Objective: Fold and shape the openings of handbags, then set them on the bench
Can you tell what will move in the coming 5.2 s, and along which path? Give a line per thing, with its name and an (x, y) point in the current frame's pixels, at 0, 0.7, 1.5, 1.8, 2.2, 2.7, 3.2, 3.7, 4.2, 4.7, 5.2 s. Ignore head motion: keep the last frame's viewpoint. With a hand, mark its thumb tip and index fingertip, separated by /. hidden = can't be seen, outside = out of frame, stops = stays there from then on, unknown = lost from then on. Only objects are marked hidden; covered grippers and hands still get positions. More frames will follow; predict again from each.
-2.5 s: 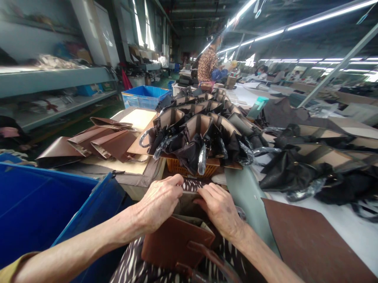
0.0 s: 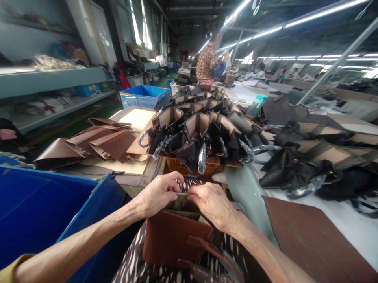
brown leather handbag: (182, 228) (186, 232) (188, 241) (189, 241) (186, 243) (174, 252) (207, 225) (194, 241) (191, 250) (187, 254) (176, 256)
left hand: (176, 198)/(185, 187) (175, 202)/(186, 189) (175, 212)/(186, 196) (175, 211)/(187, 198) (174, 213)/(185, 199) (164, 217)/(179, 208) (161, 189)/(163, 176) (161, 202)/(180, 193) (172, 208)/(182, 197) (153, 270)/(155, 205) (140, 254)/(153, 231)
right hand: (188, 196)/(189, 202) (218, 202)/(212, 201) (216, 206)/(215, 215) (222, 210)/(217, 212) (224, 207)/(217, 215) (176, 219)/(175, 215) (202, 179)/(206, 183) (199, 199)/(212, 210) (192, 213)/(195, 207) (190, 204)/(192, 211) (191, 213)/(194, 214)

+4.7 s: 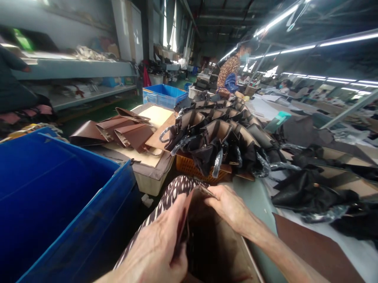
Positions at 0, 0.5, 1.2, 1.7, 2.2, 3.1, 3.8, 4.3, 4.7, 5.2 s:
brown leather handbag: (207, 242) (195, 242) (178, 243) (176, 252) (176, 255) (180, 248) (184, 238) (186, 235) stops
left hand: (177, 248)/(182, 194) (167, 231)/(176, 216) (161, 232)/(170, 220) (163, 246)/(171, 221) (168, 246)/(168, 223) (166, 219)/(165, 227) (162, 218)/(160, 227) (164, 215)/(161, 228) (165, 214)/(162, 228) (167, 213)/(163, 227)
right hand: (209, 201)/(211, 208) (209, 209)/(211, 211) (194, 206)/(180, 194) (177, 222)/(177, 221) (165, 224)/(165, 231) (176, 217)/(179, 217) (191, 198)/(192, 204) (189, 194)/(192, 197) (189, 193)/(192, 195) (189, 191)/(189, 193)

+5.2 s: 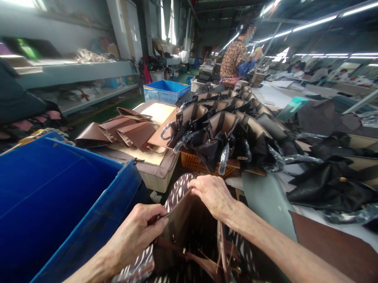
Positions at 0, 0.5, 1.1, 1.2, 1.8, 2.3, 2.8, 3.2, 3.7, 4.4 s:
brown leather handbag: (192, 240) (180, 241) (184, 232) (185, 232) (188, 233) (186, 233) (189, 233) (187, 238) (187, 237) (191, 237)
left hand: (168, 216)/(164, 232) (154, 212)/(155, 218) (182, 199)/(191, 198) (181, 199)/(190, 200) (188, 197)/(187, 200) (190, 191)/(194, 193) (196, 193)/(192, 199) (197, 194)/(194, 200) (197, 194)/(198, 197) (202, 196)/(193, 199)
right hand: (192, 191)/(192, 193) (188, 193)/(192, 197) (205, 204)/(206, 170) (209, 203)/(205, 180) (212, 199)/(211, 202) (206, 192)/(206, 200) (209, 193)/(204, 195) (205, 191)/(204, 197) (205, 193)/(205, 197) (217, 194)/(213, 201)

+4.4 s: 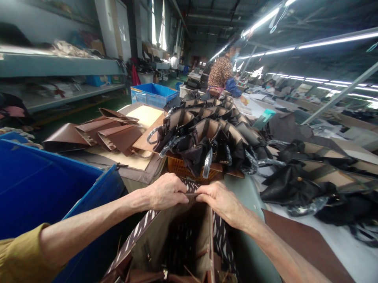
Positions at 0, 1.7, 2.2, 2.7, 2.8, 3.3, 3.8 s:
brown leather handbag: (174, 242) (197, 207) (193, 235) (190, 247) (189, 249) (186, 252) (191, 249)
left hand: (186, 200)/(177, 203) (159, 161)/(168, 151) (146, 200)/(166, 198) (151, 207)/(173, 209) (150, 208)/(171, 210) (144, 216)/(171, 215) (152, 217)/(174, 197)
right hand: (199, 197)/(196, 204) (244, 198)/(238, 192) unknown

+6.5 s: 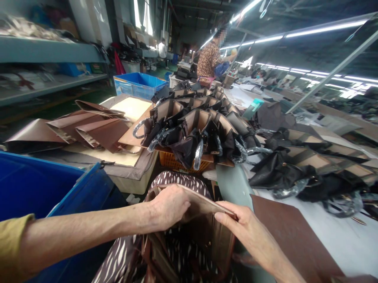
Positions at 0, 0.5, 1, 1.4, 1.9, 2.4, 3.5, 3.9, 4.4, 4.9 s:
brown leather handbag: (190, 237) (191, 239) (191, 235) (189, 230) (190, 230) (190, 231) (187, 230) (187, 232) (185, 236) (182, 236)
left hand: (196, 209)/(192, 221) (182, 202)/(181, 207) (182, 195)/(180, 199) (178, 192)/(175, 193) (177, 189)/(176, 190) (181, 189)/(188, 188) (180, 196)/(189, 204) (178, 196)/(190, 205) (176, 198)/(188, 205) (168, 195)/(167, 202)
right hand: (217, 213)/(211, 215) (221, 213)/(217, 222) (221, 210)/(216, 216) (220, 209)/(217, 217) (220, 207)/(218, 219) (222, 207)/(219, 218) (209, 204)/(208, 198) (208, 197)/(209, 205) (192, 197)/(196, 207) (190, 194)/(185, 199)

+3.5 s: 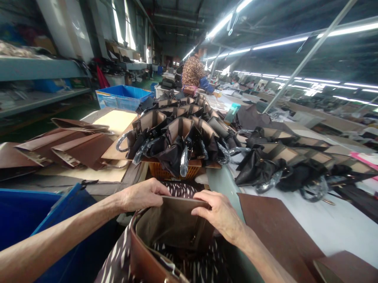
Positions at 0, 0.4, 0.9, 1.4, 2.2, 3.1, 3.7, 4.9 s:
brown leather handbag: (171, 240) (171, 242) (170, 247) (166, 247) (183, 241) (162, 269) (139, 273) (140, 273)
left hand: (163, 206)/(173, 212) (161, 207)/(174, 214) (158, 209)/(172, 214) (150, 207)/(149, 214) (144, 196)/(147, 201) (99, 266)/(122, 246) (120, 269)/(126, 242) (129, 254)/(127, 236)
right hand: (193, 210)/(193, 203) (191, 202)/(193, 211) (176, 205)/(181, 215) (174, 202)/(170, 208) (176, 193)/(177, 201) (192, 210)/(199, 219) (139, 232)/(127, 230) (128, 243)/(127, 259)

